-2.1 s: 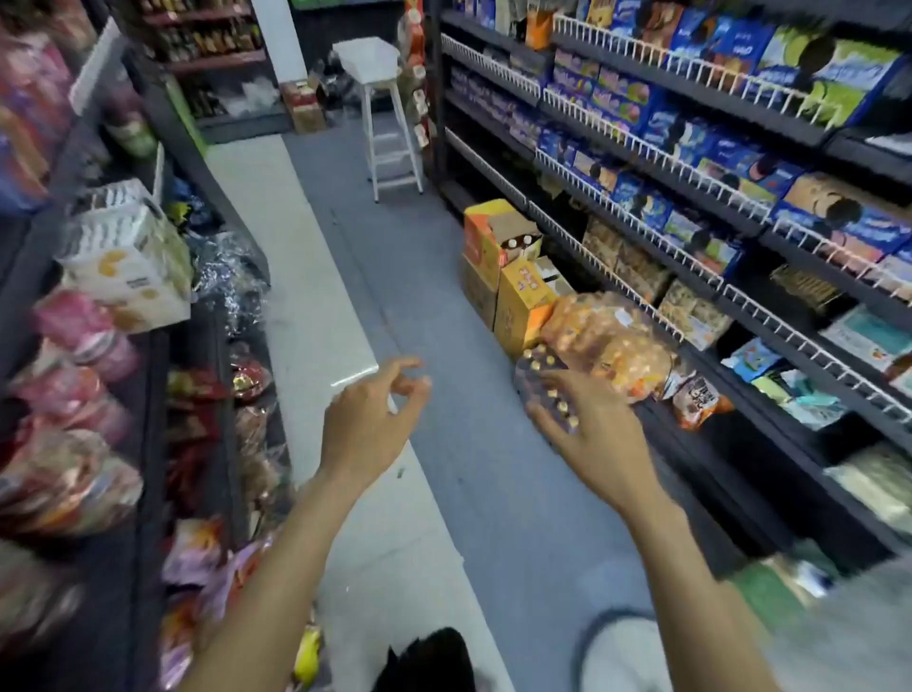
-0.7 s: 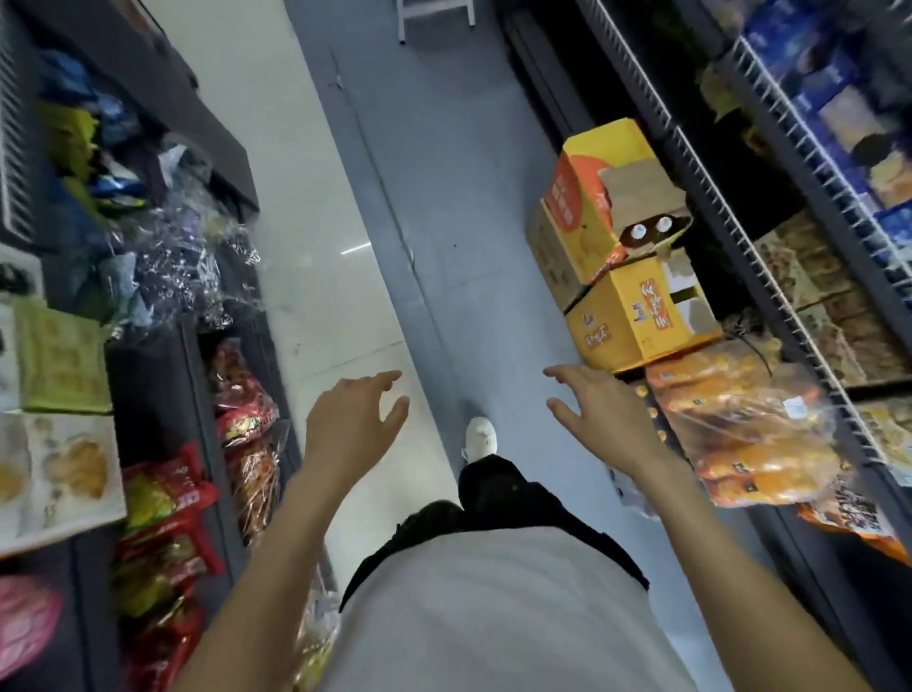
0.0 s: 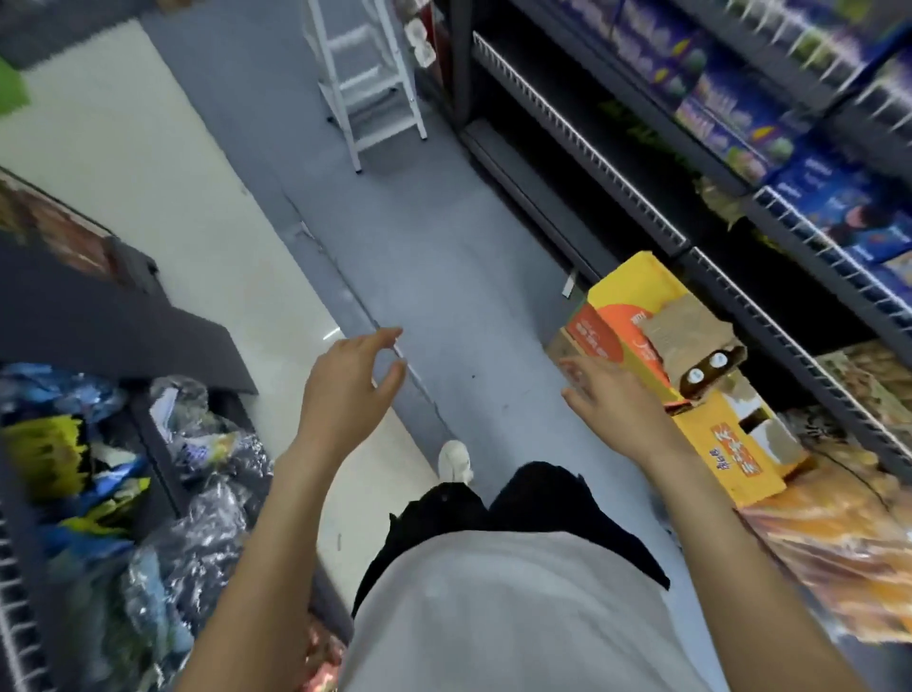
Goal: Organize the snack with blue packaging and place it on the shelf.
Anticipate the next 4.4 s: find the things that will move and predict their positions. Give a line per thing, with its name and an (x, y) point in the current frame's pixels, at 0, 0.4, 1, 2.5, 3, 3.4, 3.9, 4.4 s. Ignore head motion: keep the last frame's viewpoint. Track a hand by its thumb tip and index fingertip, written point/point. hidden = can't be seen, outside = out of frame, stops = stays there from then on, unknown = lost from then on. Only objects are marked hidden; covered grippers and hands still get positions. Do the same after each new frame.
left hand: (398, 357)/(396, 331) (416, 168)/(423, 149) outside outside outside outside outside outside
right hand: (566, 384)/(562, 359) (570, 236)/(573, 219) (617, 55)/(626, 47) outside outside outside outside outside

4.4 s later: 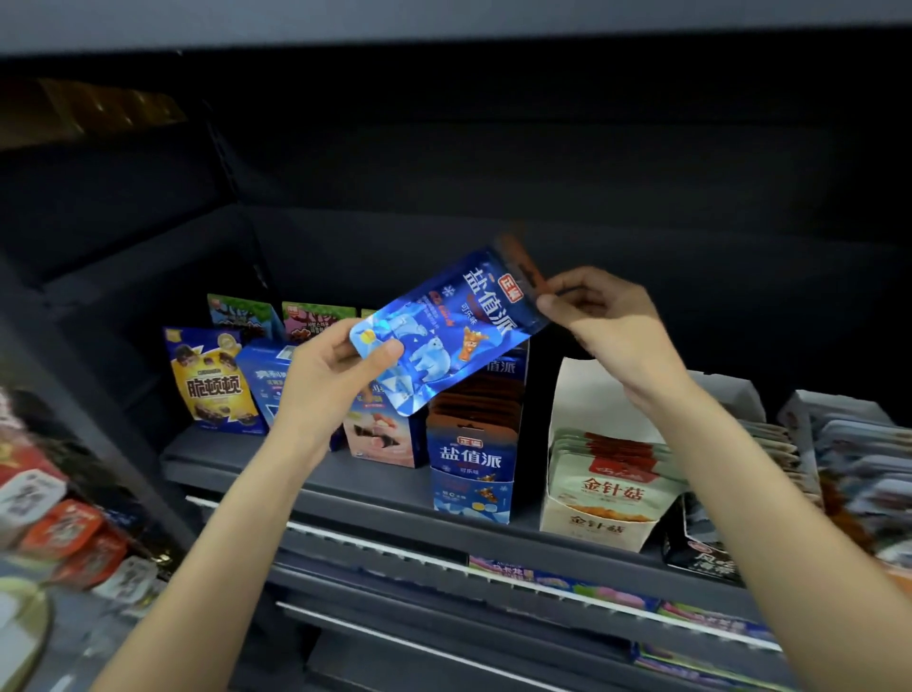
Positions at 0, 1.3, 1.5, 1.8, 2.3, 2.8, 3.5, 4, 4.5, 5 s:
blue snack pouch with brown top: (450, 325) (588, 281) (622, 277) (628, 278) (600, 260) (489, 334) (469, 359) stops
blue snack pouch with brown top: (502, 365) (502, 365) (502, 365) (499, 354) (487, 369) hidden hidden (484, 366) (478, 294) (404, 334)
left hand: (400, 340)/(395, 326) (466, 313)/(465, 281) (475, 336)/(485, 317) (484, 340)/(495, 324) (476, 353)/(476, 345) (455, 379)/(471, 375) (456, 372)/(471, 364) (465, 349)/(465, 320) (392, 334)/(395, 328) (368, 372)/(368, 353)
right hand: (538, 297)/(540, 290) (624, 259)/(635, 258) (663, 267)/(676, 264) (662, 271)/(675, 269) (638, 254)/(651, 252) (501, 302)/(503, 293) (486, 366)/(491, 358) (500, 351)/(494, 354) (554, 270)/(555, 263) (486, 291)/(486, 288)

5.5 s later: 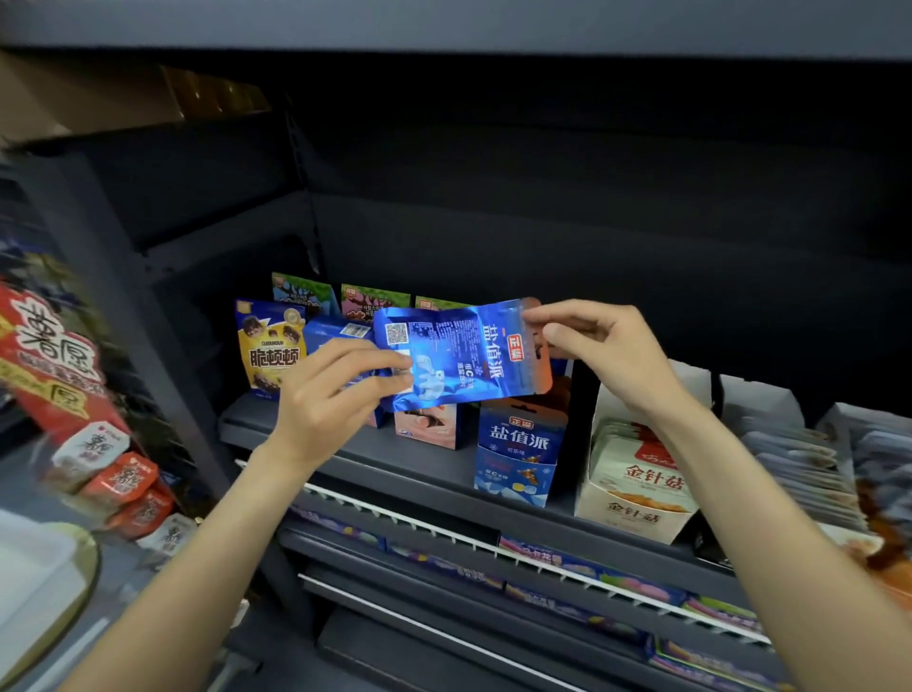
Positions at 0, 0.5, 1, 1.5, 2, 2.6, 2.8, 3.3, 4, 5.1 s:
blue snack pouch with brown top: (463, 354) (508, 305) (588, 272) (535, 356) (534, 344) hidden hidden hidden hidden hidden
blue snack pouch with brown top: hidden hidden hidden hidden hidden (547, 355) (563, 308) (417, 368) (410, 408) (611, 261)
left hand: (395, 353)/(404, 361) (455, 327)/(446, 315) (528, 384)/(530, 357) (509, 420)/(528, 367) (500, 425)/(519, 377) (521, 414)/(522, 374) (515, 370)/(506, 357) (378, 377)/(375, 358) (391, 442)/(387, 419) (525, 358)/(532, 352)
right hand: (546, 324)/(525, 309) (580, 288)/(584, 294) (632, 258)/(633, 259) (546, 325)/(549, 324) (535, 378)/(527, 371) (566, 323)/(561, 317) (609, 280)/(610, 271) (535, 355)/(524, 346) (532, 397)/(538, 392) (676, 253)/(685, 245)

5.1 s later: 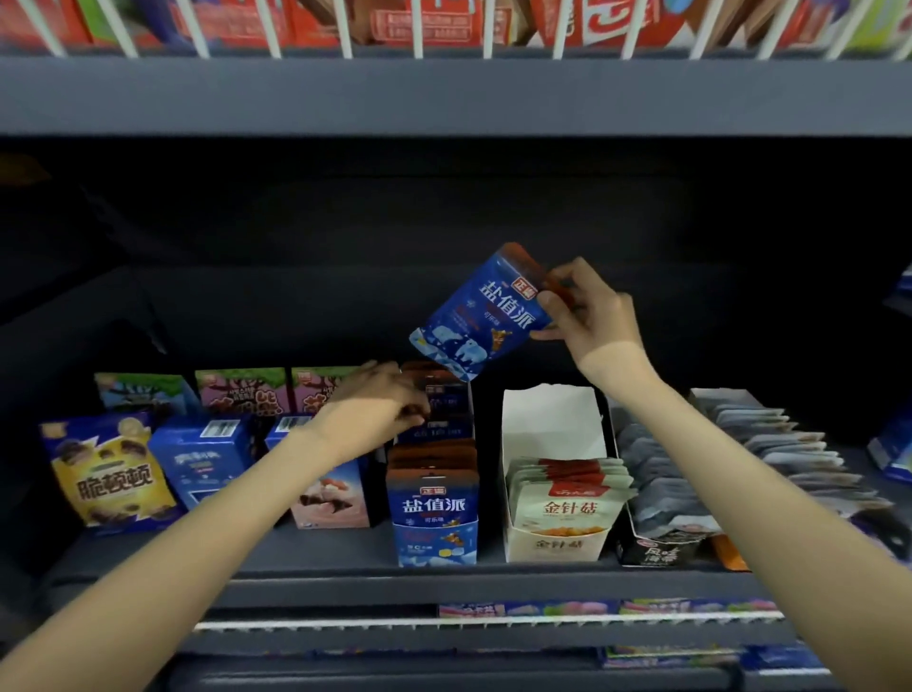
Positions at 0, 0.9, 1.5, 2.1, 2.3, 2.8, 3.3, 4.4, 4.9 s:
blue snack pouch with brown top: (486, 312) (433, 408) (425, 409) (425, 409) hidden hidden hidden hidden hidden
blue snack pouch with brown top: hidden hidden hidden (439, 445) (442, 406) (414, 349) (378, 462) (500, 350) (447, 398)
left hand: (424, 413)/(430, 404) (410, 445)/(421, 434) (410, 500)/(422, 470) (410, 496)/(421, 464) (413, 476)/(422, 446) (330, 405)/(328, 375) (272, 475)/(287, 471) (406, 443)/(399, 405) (398, 494)/(418, 464)
right hand: (542, 291)/(547, 283) (435, 382)/(442, 370) (452, 444)/(439, 445) (437, 425)/(430, 414) (463, 368)/(464, 354) (483, 336)/(483, 328) (476, 428)/(459, 416) (560, 338)/(562, 328) (477, 346)/(472, 339)

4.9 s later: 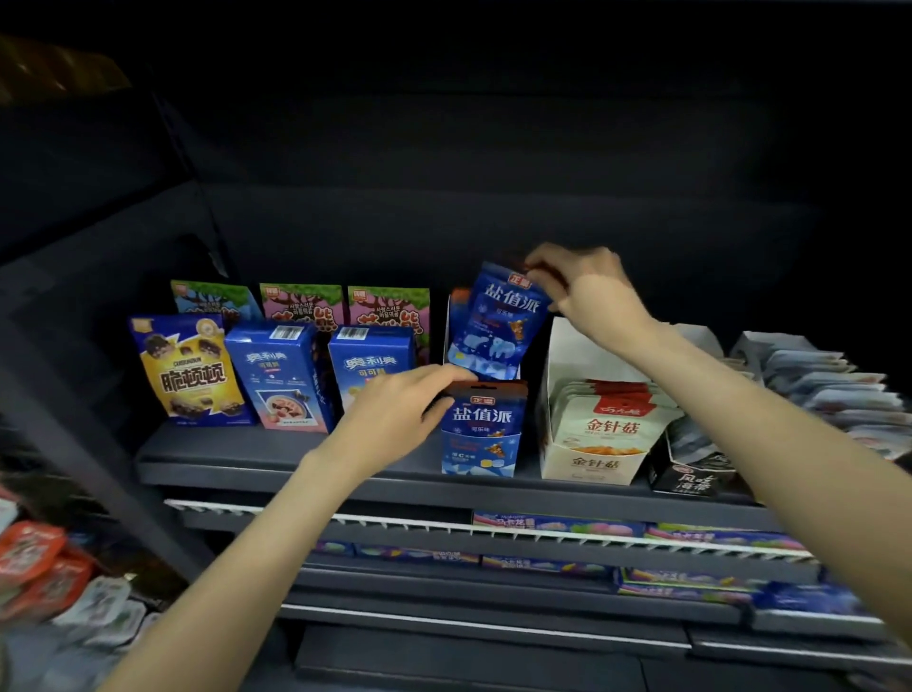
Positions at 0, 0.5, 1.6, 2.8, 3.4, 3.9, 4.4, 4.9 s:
blue snack pouch with brown top: (499, 318) (482, 346) (476, 332) hidden hidden hidden hidden hidden
blue snack pouch with brown top: hidden hidden (486, 380) (395, 297) (374, 290) (417, 264) (483, 295) (470, 313)
left hand: (450, 400)/(470, 375) (452, 397)/(472, 374) (453, 402)/(471, 384) (370, 298)/(361, 280) (355, 300)/(349, 284) (379, 262)/(368, 246) (460, 278)/(457, 273) (452, 300)/(438, 287)
right hand: (533, 266)/(528, 261) (486, 304)/(494, 295) (495, 362)/(488, 368) (453, 338)/(444, 301) (397, 386)/(404, 324) (469, 306)/(477, 286) (495, 383)/(498, 365) (503, 393)/(501, 371)

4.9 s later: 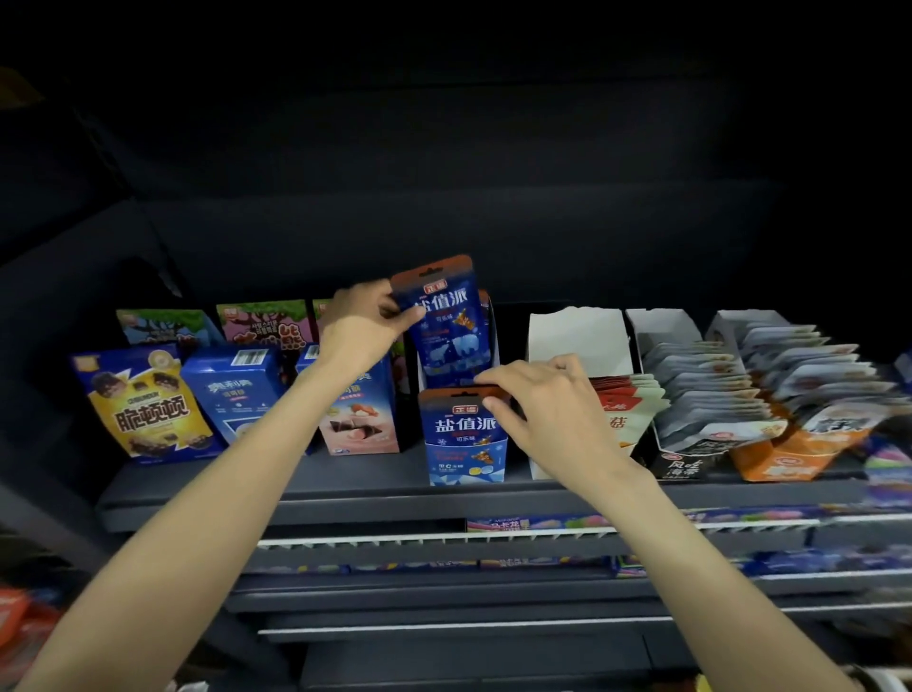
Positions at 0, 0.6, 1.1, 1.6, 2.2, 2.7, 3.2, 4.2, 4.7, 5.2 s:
blue snack pouch with brown top: (445, 318) (459, 343) (458, 341) (458, 341) hidden hidden hidden hidden hidden hidden
blue snack pouch with brown top: hidden hidden hidden (459, 385) (409, 287) (409, 275) (429, 294) (436, 287) (459, 354) (456, 350)
left hand: (424, 307)/(408, 294) (450, 323)/(449, 302) (440, 384)/(454, 375) (446, 366)/(450, 362) (335, 254)/(343, 252) (326, 256)/(333, 233) (312, 306)/(324, 287) (409, 255)/(407, 238) (446, 321)/(450, 300) (436, 376)/(450, 361)
right hand: (486, 400)/(481, 378) (493, 405)/(484, 379) (502, 416)/(483, 394) (495, 410)/(480, 392) (411, 376)/(443, 312) (450, 297)/(448, 278) (463, 317)/(467, 300) (472, 415)/(461, 381) (476, 421)/(460, 383) (482, 421)/(464, 387)

